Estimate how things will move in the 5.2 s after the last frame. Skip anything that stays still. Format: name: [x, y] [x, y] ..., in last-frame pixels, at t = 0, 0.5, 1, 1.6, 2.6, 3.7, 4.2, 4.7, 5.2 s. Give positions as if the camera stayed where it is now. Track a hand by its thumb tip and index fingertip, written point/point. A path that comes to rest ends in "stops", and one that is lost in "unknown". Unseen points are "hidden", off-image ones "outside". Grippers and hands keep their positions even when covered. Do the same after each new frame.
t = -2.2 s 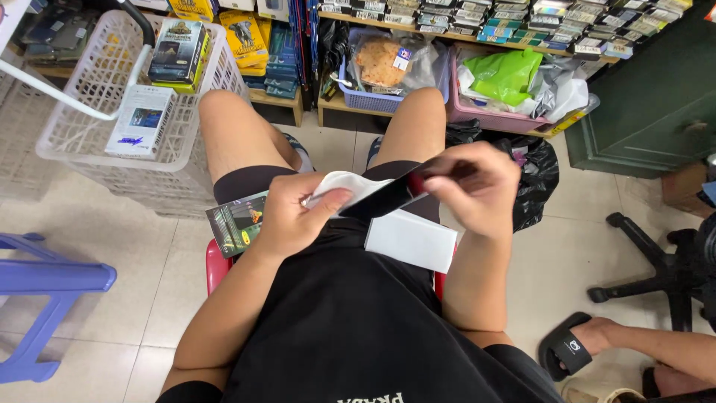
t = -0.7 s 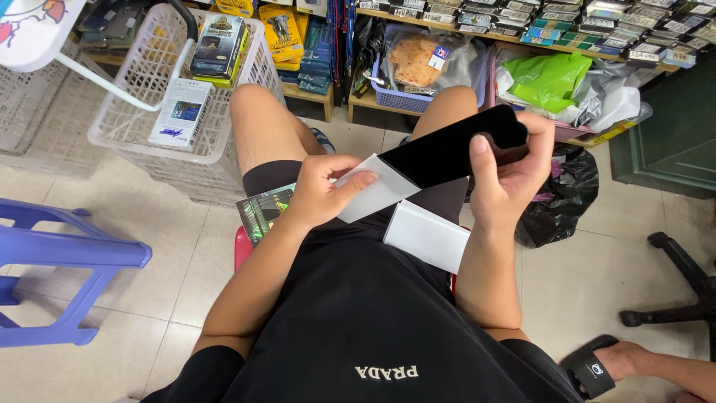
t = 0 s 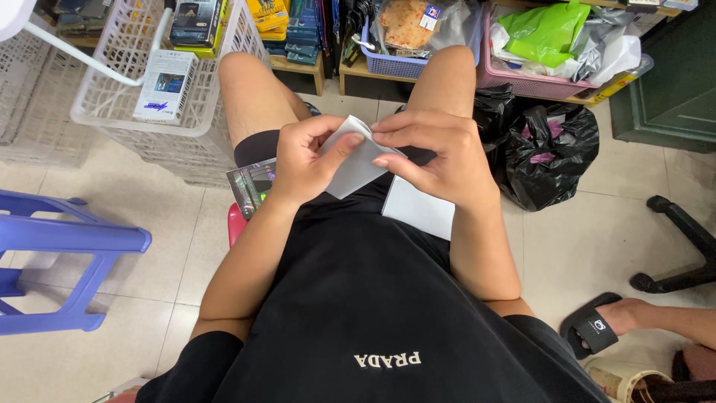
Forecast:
white paper sleeve: [358, 160] [412, 121] [382, 114] [370, 130] hidden hidden hidden hidden hidden
printed screen protector box: [257, 185] [291, 176] [285, 188] [305, 152] [315, 170] [274, 208] stops
white paper sleeve: [421, 207] [421, 207] [421, 207] [421, 207] [433, 196] [370, 169] [373, 179] [377, 175] [401, 187]
left hand: [358, 140]/[360, 134] [328, 200]/[326, 156] [307, 217]/[302, 150] [329, 187]/[287, 112] [332, 207]/[318, 132] [367, 204]/[392, 163] [373, 210]/[399, 166] [367, 195]/[385, 160] [385, 213]/[420, 190]
right hand: [376, 160]/[380, 135] [429, 112]/[442, 101] [418, 109]/[438, 95] [409, 133]/[433, 114] [437, 193]/[444, 169] [421, 139]/[416, 132] [430, 155]/[431, 145] [446, 150]/[445, 139] [450, 165]/[437, 161]

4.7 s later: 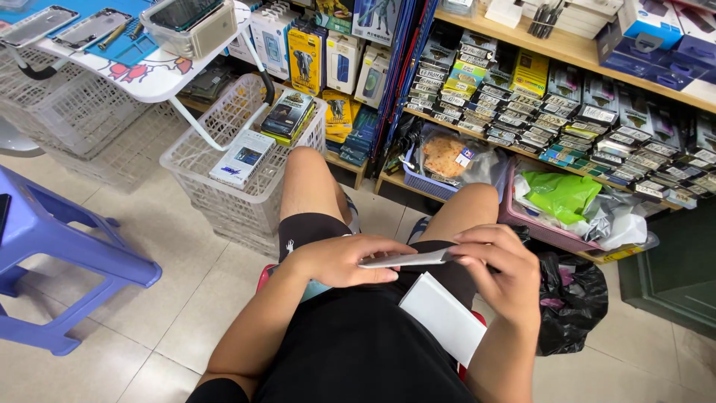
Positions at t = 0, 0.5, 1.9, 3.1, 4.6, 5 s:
white paper sleeve: [407, 259] [425, 270] [387, 232] [400, 247] [381, 243] [381, 241]
black glass screen protector: hidden [419, 302] [398, 268] [508, 258] [414, 221] hidden
left hand: [392, 276]/[411, 253] [407, 291]/[436, 283] [381, 245]/[414, 259] [394, 248]/[394, 236] [373, 228]/[378, 224] [379, 228]/[383, 221]
right hand: [463, 256]/[463, 247] [465, 265]/[455, 261] [433, 270]/[406, 219] [566, 270]/[568, 264] [451, 224]/[457, 216] [394, 250]/[407, 230]

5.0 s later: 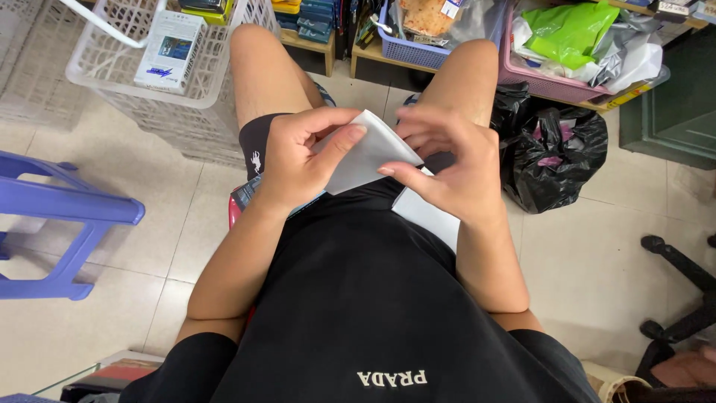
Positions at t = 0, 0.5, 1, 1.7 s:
printed screen protector box: [257, 195] [294, 187] [316, 110] [331, 109]
white paper sleeve: [365, 154] [391, 138] [406, 126] [412, 129]
left hand: [361, 133]/[364, 120] [322, 209]/[318, 154] [342, 139]/[327, 64] [354, 143]/[344, 68]
right hand: [384, 160]/[398, 131] [419, 131]/[437, 116] [443, 136]/[478, 127] [444, 136]/[480, 127]

